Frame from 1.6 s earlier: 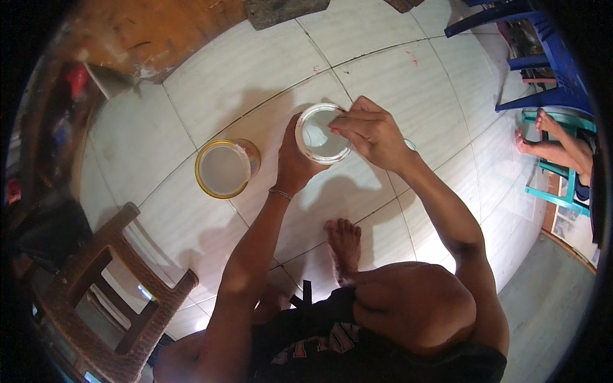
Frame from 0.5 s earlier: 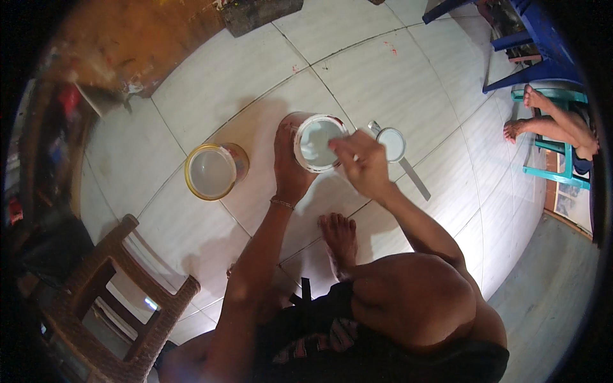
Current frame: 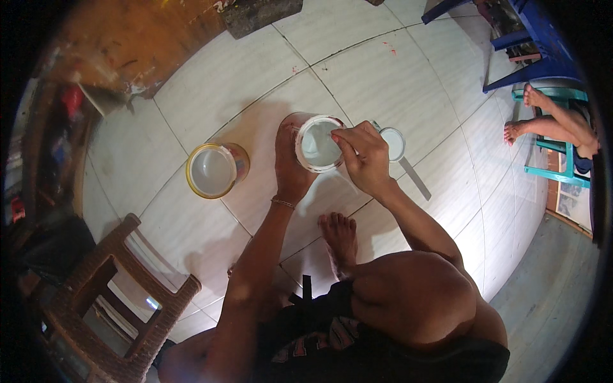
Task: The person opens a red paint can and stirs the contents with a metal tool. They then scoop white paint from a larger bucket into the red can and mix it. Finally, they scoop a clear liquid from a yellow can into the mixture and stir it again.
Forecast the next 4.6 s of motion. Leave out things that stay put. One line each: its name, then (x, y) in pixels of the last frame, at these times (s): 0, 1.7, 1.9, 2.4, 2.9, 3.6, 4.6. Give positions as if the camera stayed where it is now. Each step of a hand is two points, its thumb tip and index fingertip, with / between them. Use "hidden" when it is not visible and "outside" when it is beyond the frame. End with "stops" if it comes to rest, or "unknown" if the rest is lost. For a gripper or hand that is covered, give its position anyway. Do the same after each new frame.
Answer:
red paint can with white rim: (318, 143) (315, 143) (314, 145) (316, 140) (315, 139) (312, 135) (310, 130)
left hand: (326, 155)/(290, 123) (329, 160)/(287, 124) (328, 162)/(287, 127) (328, 155)/(291, 120) (329, 156)/(288, 121) (328, 156)/(284, 122) (308, 187)/(290, 169)
right hand: (334, 146)/(331, 141) (345, 145)/(342, 138) (344, 149)/(340, 141) (328, 142)/(325, 135) (330, 139)/(326, 134) (324, 139)/(321, 135) (385, 161)/(413, 131)

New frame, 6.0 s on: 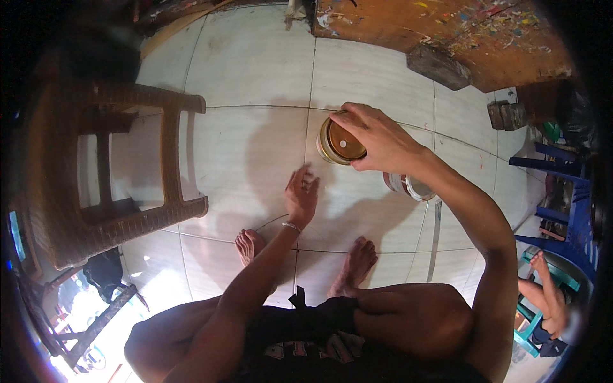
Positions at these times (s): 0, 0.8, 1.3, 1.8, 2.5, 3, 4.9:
yellow can with colorful label: (335, 144) (321, 153) (351, 128) hidden hidden hidden hidden
round gold can lid: (348, 138) (323, 147) (353, 122) hidden hidden hidden hidden
left hand: (324, 180)/(310, 169) (342, 173)/(325, 137) (365, 161)/(334, 109) unknown
right hand: (356, 162)/(336, 113) (306, 172)/(296, 118) (403, 91)/(407, 48) unknown

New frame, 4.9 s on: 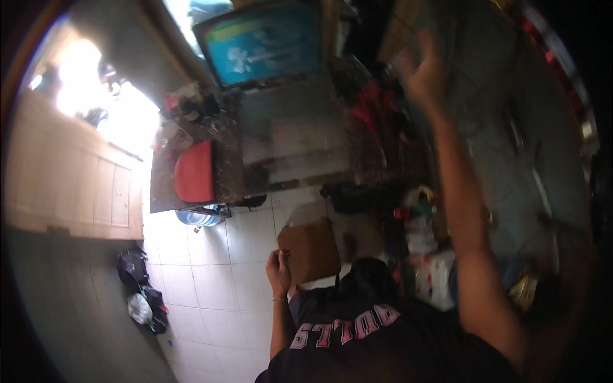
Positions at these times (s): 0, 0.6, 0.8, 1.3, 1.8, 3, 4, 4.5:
red paint can with white rim: (329, 338) (329, 338) (329, 338) (329, 338) (329, 339) (322, 345) (118, 299) (94, 229)
metal stirring tool: (326, 345) (326, 345) (326, 345) (326, 345) (327, 345) (328, 353) (101, 306) (75, 222)
left hand: (285, 248)/(288, 249) (223, 281)/(226, 275) (265, 288)/(274, 277) (313, 327)/(334, 322) (317, 332)/(333, 328) (306, 341)/(319, 329) (148, 302)/(126, 281) (119, 242)/(103, 227)
right hand: (418, 55)/(436, 39) (300, 359)/(299, 361) (286, 359)/(286, 361) (321, 341)/(321, 345) (315, 350)/(316, 352) (316, 355)/(325, 355) (136, 305)/(134, 303) (101, 228)/(103, 229)

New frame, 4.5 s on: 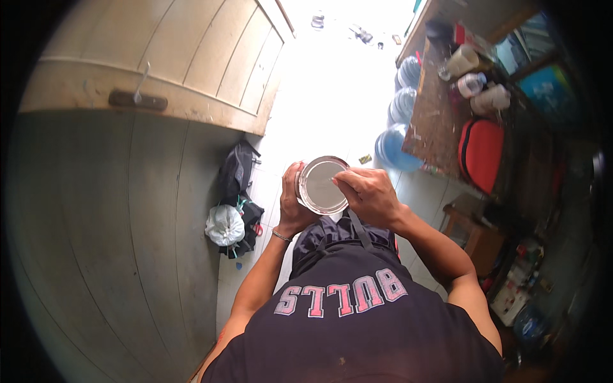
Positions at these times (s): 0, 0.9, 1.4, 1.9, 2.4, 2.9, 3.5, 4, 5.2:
red paint can with white rim: (325, 185) outside outside outside outside outside outside (98, 28) (87, 74)
metal stirring tool: (332, 180) outside outside outside outside outside outside (99, 27) (92, 78)
left hand: (332, 203)/(299, 163) outside outside outside outside outside (129, 1)/(120, 8) (111, 27)/(104, 36) (96, 76)/(99, 72)
right hand: (340, 183)/(344, 185) outside outside outside outside outside outside (104, 27)/(104, 27) (93, 94)/(95, 95)

